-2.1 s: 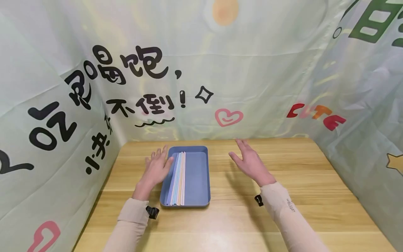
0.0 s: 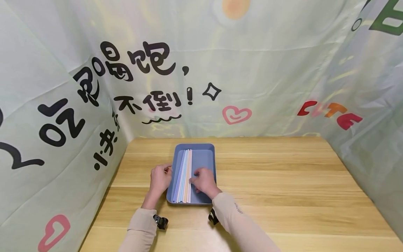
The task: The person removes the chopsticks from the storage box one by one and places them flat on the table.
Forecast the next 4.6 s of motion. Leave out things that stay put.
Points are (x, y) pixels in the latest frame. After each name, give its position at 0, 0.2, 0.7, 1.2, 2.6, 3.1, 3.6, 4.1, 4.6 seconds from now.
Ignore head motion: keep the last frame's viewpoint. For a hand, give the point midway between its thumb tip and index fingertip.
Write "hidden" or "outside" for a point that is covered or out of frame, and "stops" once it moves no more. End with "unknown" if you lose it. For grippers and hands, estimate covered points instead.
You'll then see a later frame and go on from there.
pale pink chopstick: (191, 176) (191, 176) (192, 176) (195, 176) (223, 164) (227, 169) (226, 174) stops
right hand: (194, 178) (193, 180) (194, 181) (198, 182) (227, 168) (231, 174) (231, 178) (231, 180) (227, 170)

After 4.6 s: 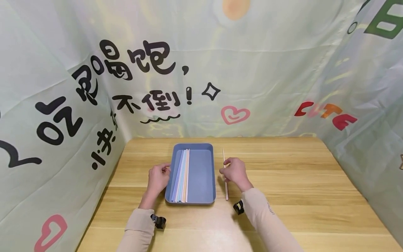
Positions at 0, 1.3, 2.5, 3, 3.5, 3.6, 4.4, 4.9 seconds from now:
pale pink chopstick: (188, 176) (188, 176) (188, 176) (189, 175) (192, 175) (192, 174) (211, 165) (226, 168)
right hand: (226, 170) (193, 180) (190, 183) (192, 184) (194, 184) (195, 183) (214, 172) (230, 175)

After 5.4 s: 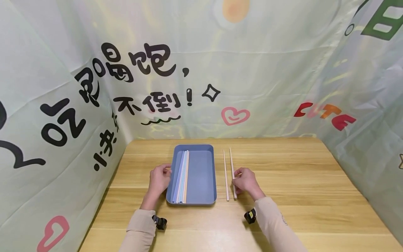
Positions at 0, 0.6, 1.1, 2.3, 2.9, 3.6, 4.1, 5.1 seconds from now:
right hand: (238, 180) (237, 182) (237, 182) (209, 172) (194, 177) (189, 183) (189, 184) (195, 184)

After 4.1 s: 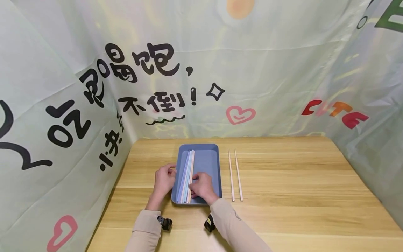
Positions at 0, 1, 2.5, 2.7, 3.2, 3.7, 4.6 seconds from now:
light orange chopstick: (192, 176) (198, 177) (234, 170) (239, 172) (245, 173) stops
right hand: (194, 184) (200, 185) (238, 175) (243, 176) (249, 179) stops

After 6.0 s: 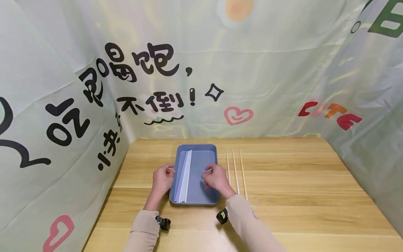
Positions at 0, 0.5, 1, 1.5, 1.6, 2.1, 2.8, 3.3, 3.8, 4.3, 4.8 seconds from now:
pinkish white chopstick: (189, 176) (189, 176) (189, 176) (189, 176) (189, 177) (192, 176) (195, 173) (214, 168) (233, 168) (243, 170) (250, 173)
right hand: (207, 174) (198, 181) (192, 185) (190, 186) (190, 186) (193, 186) (198, 181) (218, 176) (236, 176) (247, 177) (255, 181)

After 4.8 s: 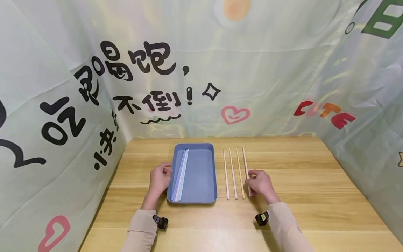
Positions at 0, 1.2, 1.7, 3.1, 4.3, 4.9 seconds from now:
right hand: (252, 179) (252, 179) (237, 169) (190, 177) (185, 184) (190, 184)

